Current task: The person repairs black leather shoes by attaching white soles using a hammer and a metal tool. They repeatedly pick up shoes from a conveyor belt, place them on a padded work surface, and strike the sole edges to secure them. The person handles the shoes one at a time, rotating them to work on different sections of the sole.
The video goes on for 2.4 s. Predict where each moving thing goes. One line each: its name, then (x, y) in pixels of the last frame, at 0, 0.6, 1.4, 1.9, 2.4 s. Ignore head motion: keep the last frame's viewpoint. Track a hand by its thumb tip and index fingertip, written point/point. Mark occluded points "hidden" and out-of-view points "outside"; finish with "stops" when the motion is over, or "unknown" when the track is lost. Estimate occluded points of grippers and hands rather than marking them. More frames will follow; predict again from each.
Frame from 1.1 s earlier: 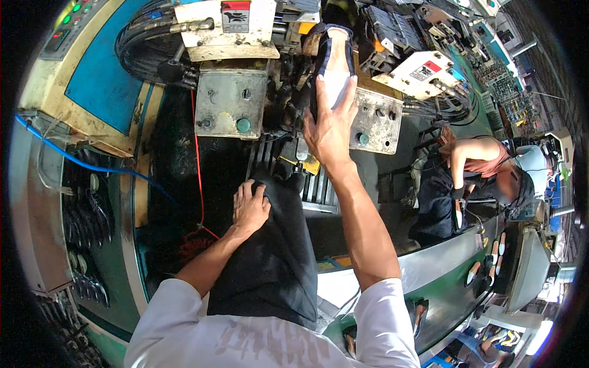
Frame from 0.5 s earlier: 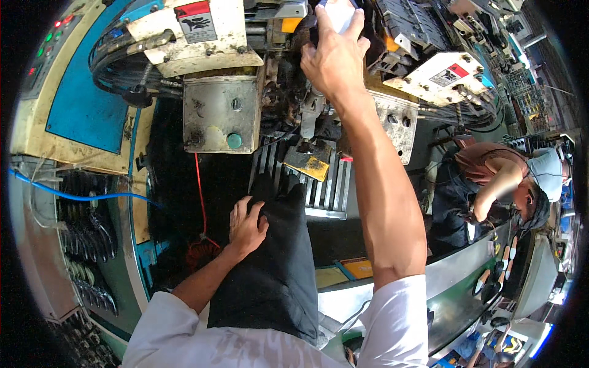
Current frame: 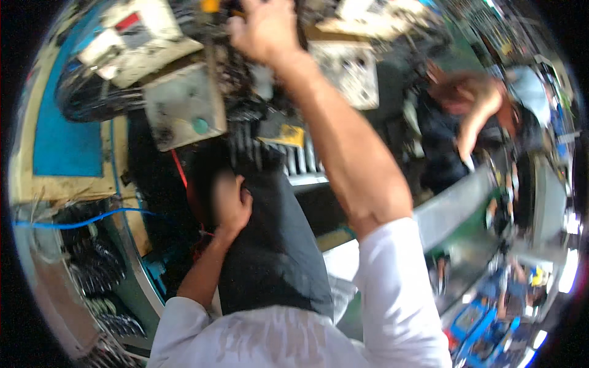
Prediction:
black leather shoe with tan and white bottom: (380, 312) (380, 312) (375, 279) (297, 274) (298, 272)
left hand: (244, 192)/(240, 178) (240, 183)/(237, 169) (351, 251)/(356, 222) (286, 236)/(287, 214) (293, 237)/(296, 215)
right hand: (241, 28)/outside (375, 333)/(394, 326) (369, 286)/(382, 273) (308, 242)/(313, 220) (310, 242)/(313, 219)

